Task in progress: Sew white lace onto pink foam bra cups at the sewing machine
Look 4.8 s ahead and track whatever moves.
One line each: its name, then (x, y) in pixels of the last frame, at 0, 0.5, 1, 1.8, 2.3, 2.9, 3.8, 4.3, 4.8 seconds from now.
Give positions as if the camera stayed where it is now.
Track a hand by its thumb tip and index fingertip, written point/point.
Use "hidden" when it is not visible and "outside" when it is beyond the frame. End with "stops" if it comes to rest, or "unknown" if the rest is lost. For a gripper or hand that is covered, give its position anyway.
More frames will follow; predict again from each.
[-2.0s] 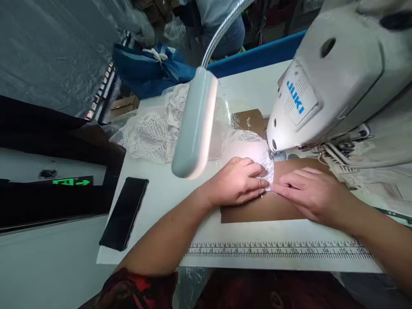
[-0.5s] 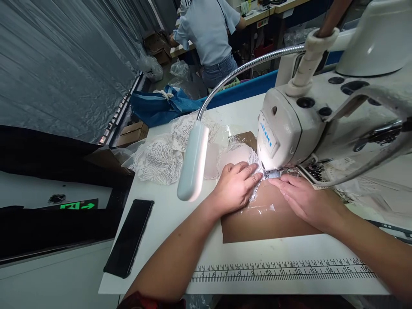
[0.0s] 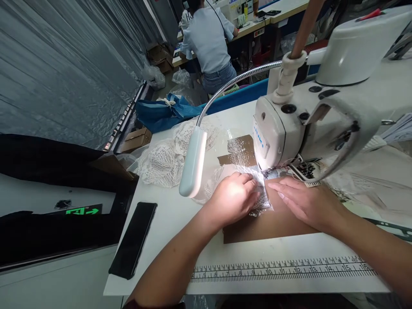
pink foam bra cup with white lace: (251, 187) (237, 186) (243, 185) (241, 184) (241, 180) (243, 172) (235, 184) (263, 241) (261, 262)
black thread snips: (393, 228) (393, 228) (393, 228) (393, 228) (393, 228) (393, 228) (364, 227) hidden hidden
left hand: (260, 194)/(258, 187) (269, 197)/(268, 184) (256, 212)/(267, 191) (258, 198)/(263, 199) (266, 201)/(265, 184) (253, 193)/(261, 183) (240, 192)/(244, 195) (264, 215)/(259, 178) (273, 226)/(267, 218)
right hand: (285, 193)/(266, 186) (284, 194)/(267, 189) (282, 193)/(268, 188) (276, 198)/(273, 203) (279, 199)/(276, 203) (285, 196)/(269, 194) (370, 233)/(345, 219) (388, 238)/(374, 225) unknown

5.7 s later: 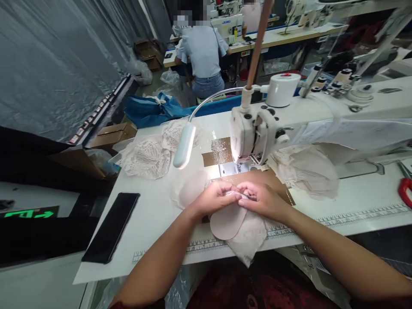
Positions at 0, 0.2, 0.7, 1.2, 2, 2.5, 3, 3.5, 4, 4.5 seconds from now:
pink foam bra cup with white lace: (237, 226) (244, 223) (245, 235) (242, 233) (254, 218) (264, 219) (278, 220) stops
pink foam bra cup with white lace: (192, 189) (192, 189) (192, 189) (192, 189) (200, 193) (209, 207) (213, 213) (215, 210) (214, 212) (222, 214)
black thread snips: (245, 196) (259, 193) (258, 214) (249, 208) (255, 198) (246, 191) (237, 184) (239, 185) (235, 187) (240, 189)
left hand: (243, 197)/(242, 197) (225, 201)/(221, 198) (236, 220)/(236, 210) (239, 209)/(241, 208) (210, 183)/(209, 178) (218, 183)/(217, 187) (231, 196)/(229, 192) (233, 193)/(236, 193) (234, 194)/(234, 199) (215, 207)/(221, 194)
right hand: (240, 199)/(240, 194) (246, 198)/(253, 203) (252, 219)/(249, 221) (246, 209)/(240, 202) (255, 200)/(256, 198) unknown

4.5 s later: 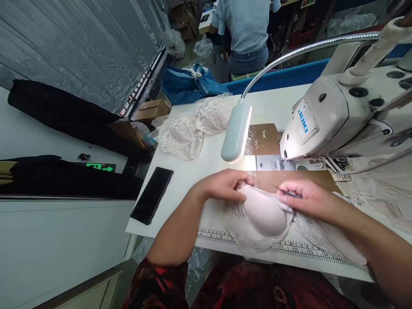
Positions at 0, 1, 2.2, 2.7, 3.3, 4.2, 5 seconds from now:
pink foam bra cup with white lace: (263, 216) (257, 212) (268, 214) (266, 193) (266, 186) (263, 175) (259, 164)
black thread snips: (291, 193) (278, 188) (290, 186) (305, 186) (291, 189) (293, 192) (286, 190)
left hand: (250, 203)/(257, 189) (272, 192)/(270, 192) (268, 192)/(262, 190) (268, 165)/(269, 160) (278, 182)/(282, 171) (277, 182)/(283, 173) (274, 176)/(278, 169)
right hand: (274, 194)/(279, 204) (278, 189)/(273, 188) (278, 186)/(288, 190) (296, 185)/(285, 180) (294, 183)/(282, 179) (294, 189)/(281, 184) (294, 189)/(276, 176)

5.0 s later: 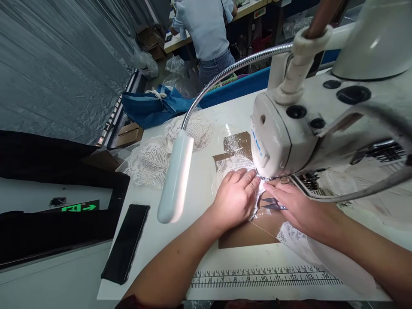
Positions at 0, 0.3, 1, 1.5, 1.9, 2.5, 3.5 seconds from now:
pink foam bra cup with white lace: (327, 256) (327, 256) (239, 288) (166, 149) (178, 139) stops
pink foam bra cup with white lace: (241, 179) (243, 181) (208, 232) (151, 164) stops
black thread snips: (273, 204) (322, 212) (246, 236) (193, 171) (318, 253) outside hidden
pink foam bra cup with white lace: hidden hidden hidden hidden hidden (398, 181) (388, 246)
left hand: (257, 193)/(260, 183) (256, 191)/(256, 176) (194, 231)/(191, 227) (162, 174)/(151, 159) (240, 257)/(245, 230) (380, 186)/(405, 162) outside
right hand: (281, 202)/(261, 190) (308, 208)/(294, 190) (239, 235)/(241, 237) (195, 169)/(187, 165) (326, 241)/(289, 231) outside/(397, 215) (379, 224)/(359, 199)

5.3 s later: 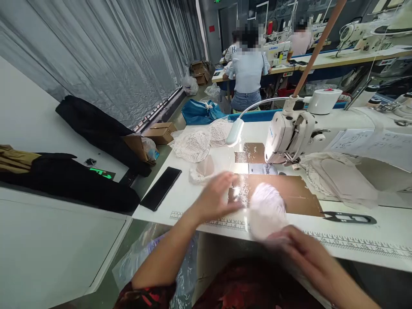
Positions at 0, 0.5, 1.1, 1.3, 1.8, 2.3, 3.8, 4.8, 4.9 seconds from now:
pink foam bra cup with white lace: (268, 212) (278, 212) (269, 236) (267, 221) (264, 198) (259, 199) (268, 217) (256, 205) (235, 179)
left hand: (240, 210)/(239, 183) (238, 204)/(243, 205) (266, 231)/(267, 192) (264, 216)/(266, 216) (238, 182)/(253, 188) (256, 233)/(244, 234) (260, 214)/(258, 213) (252, 177)/(243, 185) (237, 165)/(231, 173)
right hand: (280, 245)/(279, 252) (304, 215)/(316, 229) (272, 229)/(276, 228) (275, 203)/(283, 208) (277, 194)/(276, 202) (278, 184)/(277, 195) (268, 196)/(274, 208) (278, 192)/(277, 196) (287, 190)/(284, 194)

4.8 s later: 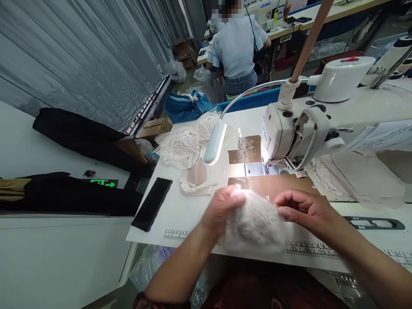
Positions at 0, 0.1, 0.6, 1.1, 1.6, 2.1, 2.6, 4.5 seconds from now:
pink foam bra cup with white lace: (254, 221) (228, 191) (245, 187) (250, 182) (248, 174) (252, 174) (234, 191) (234, 191)
pink foam bra cup with white lace: (197, 179) (197, 179) (197, 179) (197, 179) (197, 179) (197, 179) (175, 188) (280, 244)
left hand: (245, 196)/(237, 203) (226, 180)/(220, 189) (277, 195)/(273, 203) (265, 181)/(267, 178) (264, 178)/(266, 172) (259, 180)/(257, 167) (181, 200)/(186, 197) (252, 245)/(253, 203)
right hand: (279, 210)/(279, 211) (291, 204)/(288, 205) (280, 189)/(270, 188) (286, 187)/(268, 180) (283, 188)/(267, 179) (280, 188)/(268, 180) (279, 196)/(269, 187) (276, 222)/(273, 225)

